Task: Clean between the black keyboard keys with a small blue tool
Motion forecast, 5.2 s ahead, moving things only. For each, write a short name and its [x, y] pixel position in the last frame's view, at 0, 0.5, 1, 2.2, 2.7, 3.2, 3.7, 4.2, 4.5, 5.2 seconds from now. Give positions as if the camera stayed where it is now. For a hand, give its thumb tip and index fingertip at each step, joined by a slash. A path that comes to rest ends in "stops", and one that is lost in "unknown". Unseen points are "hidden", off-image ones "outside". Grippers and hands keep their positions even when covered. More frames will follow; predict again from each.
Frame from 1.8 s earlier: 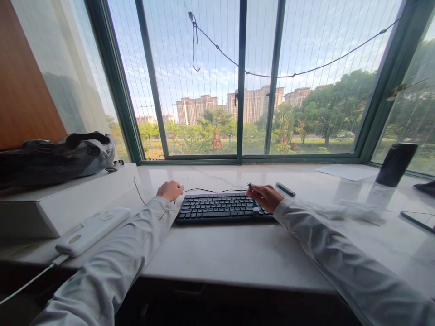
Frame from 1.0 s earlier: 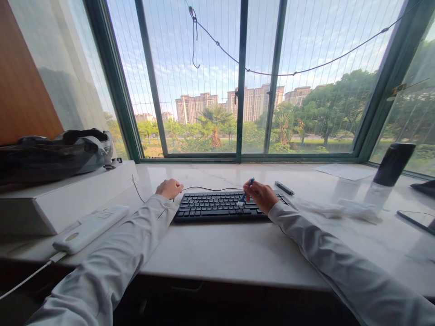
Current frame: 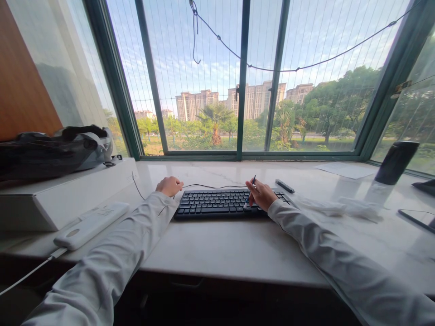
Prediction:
small blue cleaning brush: [251, 192] [250, 190] [248, 190] [247, 192] [246, 192] [246, 190] [246, 193] [241, 194] stops
right hand: [246, 184]/[245, 188] [244, 185]/[246, 189] [243, 187]/[245, 189] [243, 189]/[245, 191] [243, 189]/[245, 191] [243, 187]/[244, 190] [243, 188]/[244, 193] [239, 191]/[241, 194] [240, 192]/[242, 196] [237, 192]/[238, 197]

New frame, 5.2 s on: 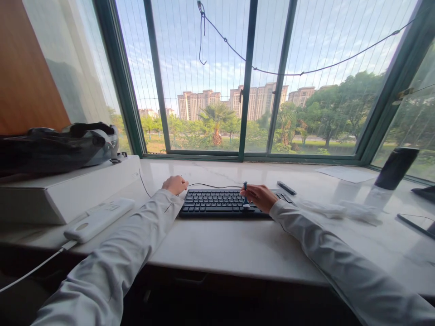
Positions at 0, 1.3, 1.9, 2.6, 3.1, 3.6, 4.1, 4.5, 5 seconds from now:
small blue cleaning brush: [245, 194] [197, 185] [196, 192] [200, 189] [199, 194] [204, 190] [212, 186] [236, 191] [241, 201]
left hand: [187, 184]/[185, 189] [177, 186]/[176, 189] stops
right hand: [242, 192]/[242, 197] [192, 187]/[193, 192] [192, 193]/[192, 200] [196, 191]/[197, 200] [195, 196]/[198, 205] [201, 191]/[203, 199] [208, 181]/[210, 191] [234, 190]/[234, 194] [240, 194]/[241, 202]

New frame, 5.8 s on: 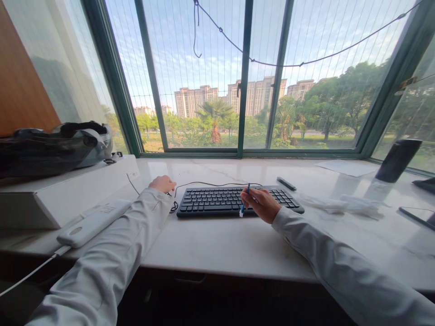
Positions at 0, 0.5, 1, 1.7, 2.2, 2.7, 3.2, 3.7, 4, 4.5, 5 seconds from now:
small blue cleaning brush: [245, 199] [246, 194] [246, 194] [247, 193] [242, 197] [240, 196] [240, 200] [250, 190] [246, 197] [251, 191] [253, 197]
right hand: [242, 194]/[244, 203] [245, 191]/[242, 197] [244, 192]/[243, 199] [247, 188]/[245, 195] [241, 195]/[239, 199] [240, 196]/[237, 199] [238, 199]/[237, 205] [249, 187]/[247, 194] [244, 194]/[245, 203] [250, 186]/[250, 195] [250, 188]/[253, 201]

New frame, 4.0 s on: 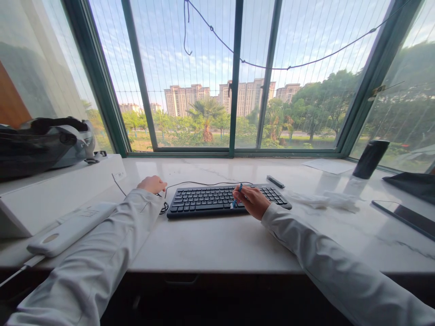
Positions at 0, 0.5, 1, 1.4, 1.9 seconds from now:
small blue cleaning brush: [237, 196] [242, 189] [243, 195] [246, 195] [250, 190]
right hand: [235, 192]/[236, 202] [241, 185]/[241, 193] [241, 187]/[244, 199] [240, 190]/[245, 200] [246, 184]/[249, 194]

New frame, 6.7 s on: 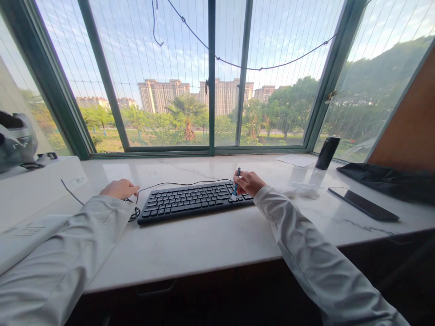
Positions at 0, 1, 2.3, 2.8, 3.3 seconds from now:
small blue cleaning brush: [237, 182] [242, 177] [238, 178] [244, 175] [245, 176]
right hand: [234, 178]/[234, 184] [240, 173]/[238, 178] [237, 173]/[235, 179] [243, 173]/[240, 176] [245, 172]/[242, 176]

